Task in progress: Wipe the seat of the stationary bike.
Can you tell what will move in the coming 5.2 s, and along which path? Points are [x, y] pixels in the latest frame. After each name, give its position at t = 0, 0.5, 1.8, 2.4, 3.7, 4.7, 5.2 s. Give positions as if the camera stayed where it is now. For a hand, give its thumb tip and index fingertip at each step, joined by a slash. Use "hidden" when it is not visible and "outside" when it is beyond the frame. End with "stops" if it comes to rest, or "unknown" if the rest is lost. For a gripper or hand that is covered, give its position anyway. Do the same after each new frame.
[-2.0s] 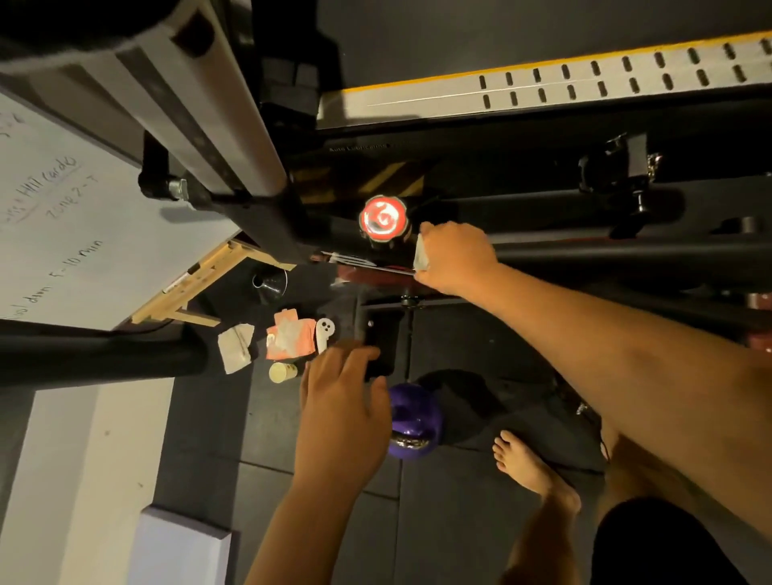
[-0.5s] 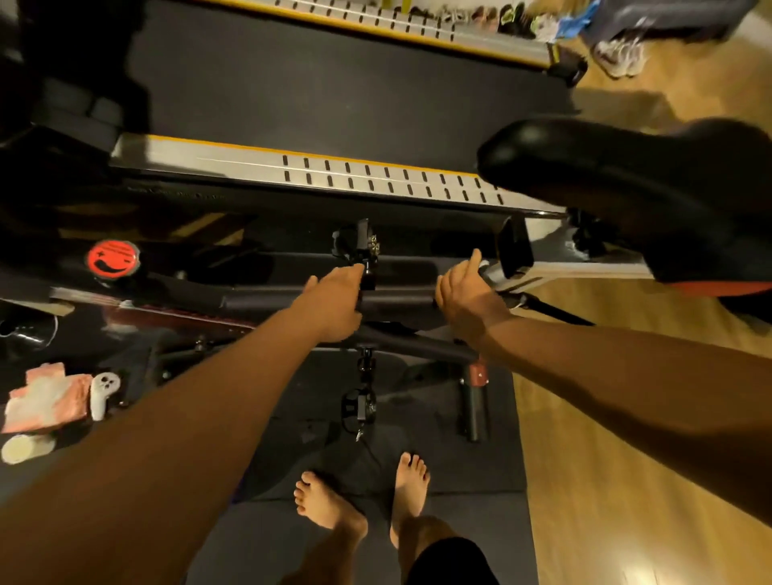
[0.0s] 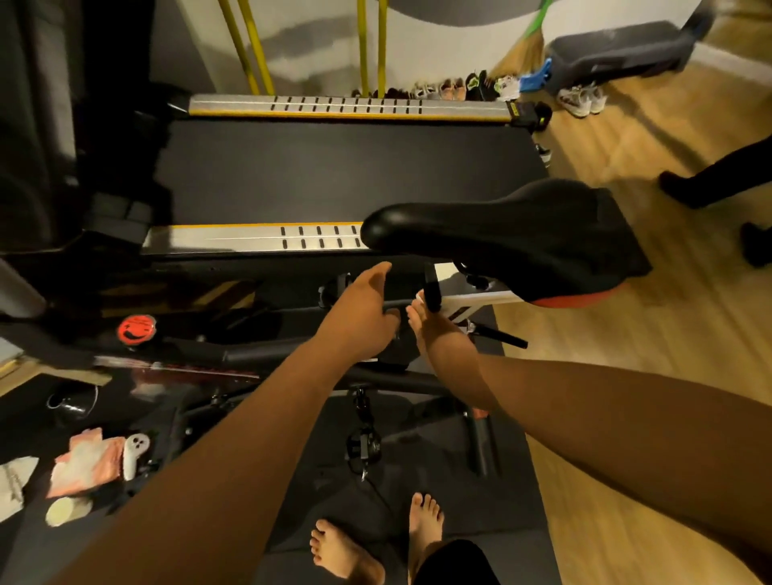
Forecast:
white wet wipe: hidden [477, 374] [553, 371] [543, 342] [548, 391] [587, 244] [624, 212]
left hand: [396, 310]/[387, 253] [473, 356]/[470, 341] [566, 347]/[538, 344] [564, 322]/[550, 288] [538, 345]/[561, 312] [434, 242]/[424, 239] [412, 219]/[408, 188]
right hand: [442, 349]/[409, 321] [466, 392]/[466, 402] [558, 344]/[552, 296] [601, 303]/[560, 308] [625, 348]/[583, 296] [512, 296]/[541, 230] [540, 226]/[534, 210]

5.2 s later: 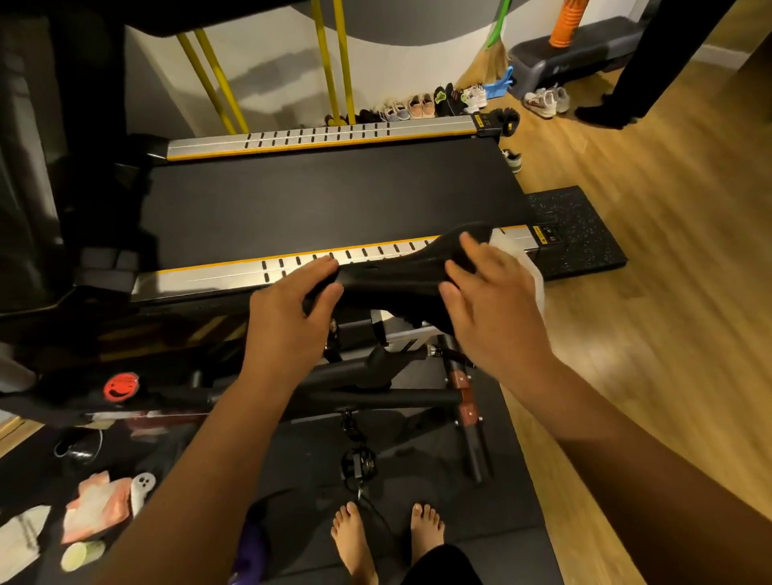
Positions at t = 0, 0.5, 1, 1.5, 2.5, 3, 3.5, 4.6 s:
white wet wipe: [519, 259] [516, 250] [414, 278] [393, 241] [488, 233] [460, 226] [431, 235] [456, 223]
left hand: [336, 285]/[332, 257] [335, 286]/[329, 257] [320, 288]/[322, 262] [316, 288]/[314, 262] [303, 277]/[307, 263] [299, 278]/[305, 263] [300, 281]/[291, 261] [318, 214]/[313, 196]
right hand: [449, 278]/[450, 259] [492, 264]/[503, 250] [331, 258]/[332, 268] [353, 258]/[358, 243] [457, 248]/[460, 250] [471, 223]/[485, 233] [431, 235]/[443, 244] [468, 206]/[488, 232]

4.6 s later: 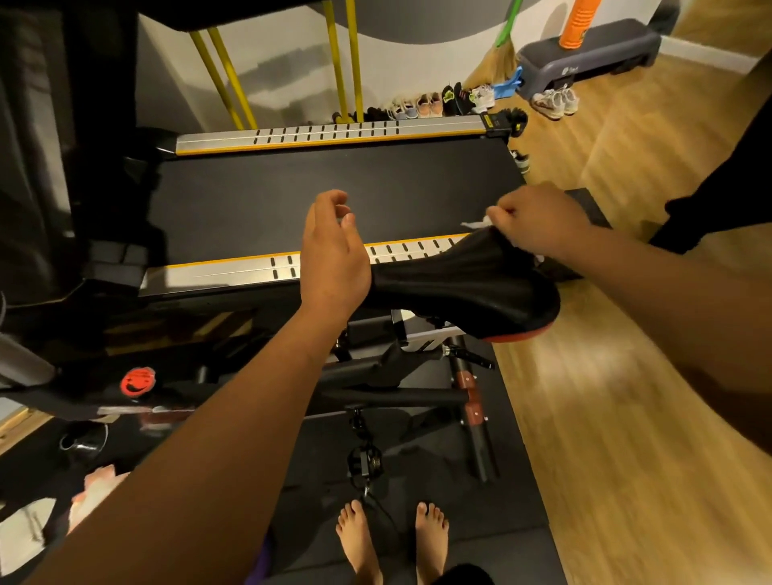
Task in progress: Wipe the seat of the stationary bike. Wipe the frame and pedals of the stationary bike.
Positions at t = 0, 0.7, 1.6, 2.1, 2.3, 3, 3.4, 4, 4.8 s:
white wet wipe: [480, 223] [461, 279] [375, 542] outside outside outside outside outside [291, 395]
left hand: [346, 213]/[341, 194] [353, 216]/[354, 204] [377, 491]/[381, 501] [415, 580]/outside outside/[441, 584] outside outside outside [288, 490]/[287, 483]
right hand: [492, 207]/[512, 233] [424, 312]/[432, 282] [372, 510]/[381, 486] [429, 543]/[422, 552] [443, 545]/[444, 551] outside outside outside [289, 396]/[293, 390]

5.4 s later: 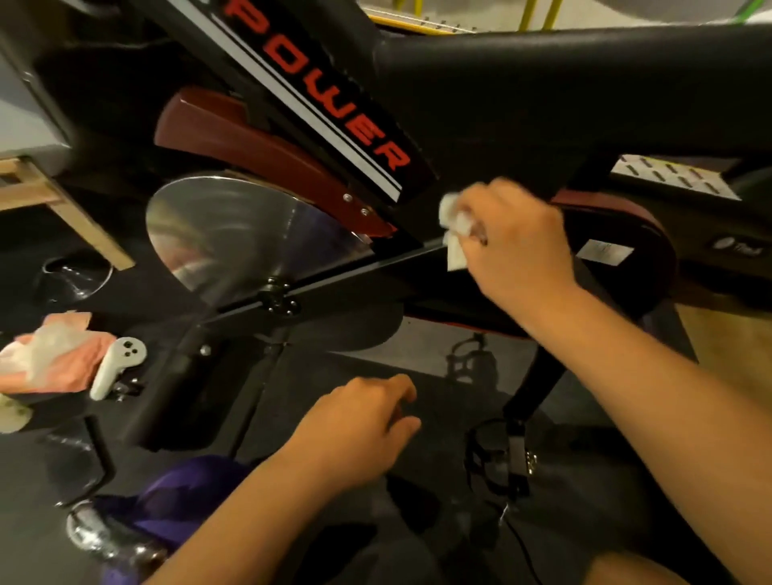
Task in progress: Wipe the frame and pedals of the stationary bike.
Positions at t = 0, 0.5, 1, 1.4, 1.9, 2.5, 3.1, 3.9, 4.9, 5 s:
white wet wipe: [455, 227] [465, 203] [555, 102] [477, 145] [458, 126] [396, 217] [520, 286] [569, 302] [528, 167] [629, 89]
left hand: [424, 416]/[420, 394] [432, 398]/[426, 367] [431, 122]/[395, 12] [420, 131]/[385, 47] [448, 31]/[387, 67] outside/[410, 62] [475, 162]/[431, 26] [435, 318]/[450, 265] [460, 276]/[467, 193] [494, 280]/[483, 198]
right hand: [471, 217]/[468, 210] [484, 215]/[468, 204] [564, 159]/[555, 148] [481, 155]/[466, 150] [464, 143]/[470, 150] [423, 211]/[415, 205] [536, 285]/[540, 288] [583, 310]/[564, 295] [552, 142]/[533, 148] [665, 69]/[628, 56]

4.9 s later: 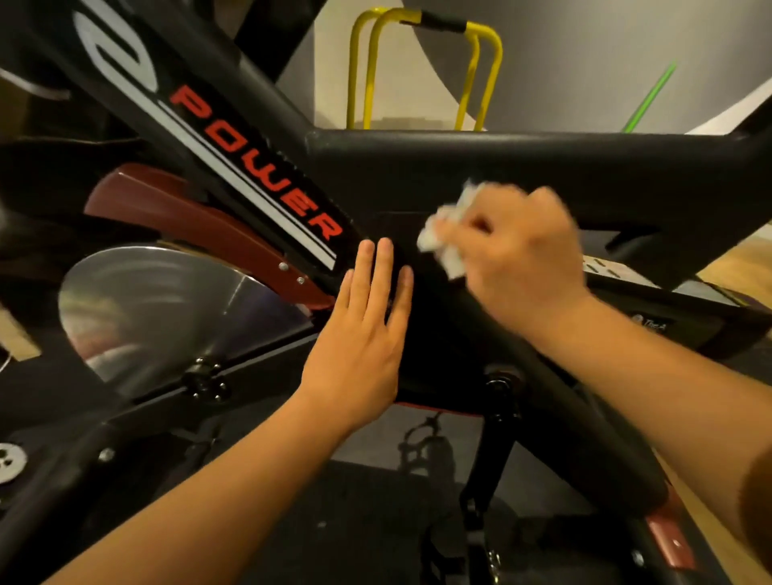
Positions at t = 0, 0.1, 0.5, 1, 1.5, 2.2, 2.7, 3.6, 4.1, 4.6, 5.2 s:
white wet wipe: [446, 234] [515, 171] [757, 125] [692, 211] [711, 207] [542, 305] [560, 307] [549, 422] [474, 357] [384, 308] [302, 322]
left hand: [398, 342]/[398, 261] [430, 344]/[412, 264] [444, 344]/[464, 248] [448, 337]/[461, 247] [443, 334]/[459, 247] [442, 326]/[462, 249] [445, 331]/[464, 248] [457, 390]/[475, 346] [454, 408]/[444, 375] [315, 436]/[318, 374] [333, 388]/[330, 316]
right hand: [462, 211]/[450, 220] [535, 154]/[511, 149] outside/[755, 116] [717, 223]/[704, 208] [733, 223]/[723, 209] [548, 311]/[542, 302] [578, 308]/[569, 306] [548, 422]/[552, 420] [490, 357]/[476, 346] [391, 306]/[387, 301] [343, 372]/[336, 339]

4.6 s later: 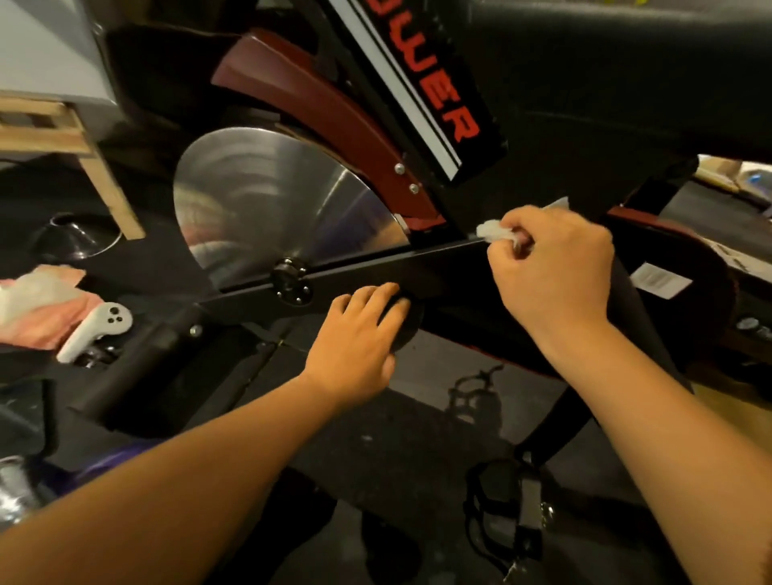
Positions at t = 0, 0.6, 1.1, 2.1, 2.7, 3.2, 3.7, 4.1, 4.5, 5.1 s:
white wet wipe: [499, 232] [401, 236] [492, 229] [392, 284] [318, 285] [302, 282] [313, 269] [269, 275] [283, 286] [241, 315]
left hand: [391, 353]/[403, 294] [421, 309]/[433, 234] [506, 300]/[522, 238] [379, 278]/[382, 303] [322, 283]/[319, 290] [291, 276]/[288, 284] [295, 262]/[291, 265] [260, 267]/[266, 285] [316, 298]/[325, 297] [253, 331]/[255, 321]
right hand: [510, 230]/[504, 225] [431, 296]/[429, 262] [522, 265]/[521, 256] [386, 292]/[379, 287] [334, 300]/[327, 282] [367, 288]/[369, 297] [369, 289]/[367, 302] [388, 273]/[405, 293] [374, 272]/[396, 293] [278, 367]/[289, 334]

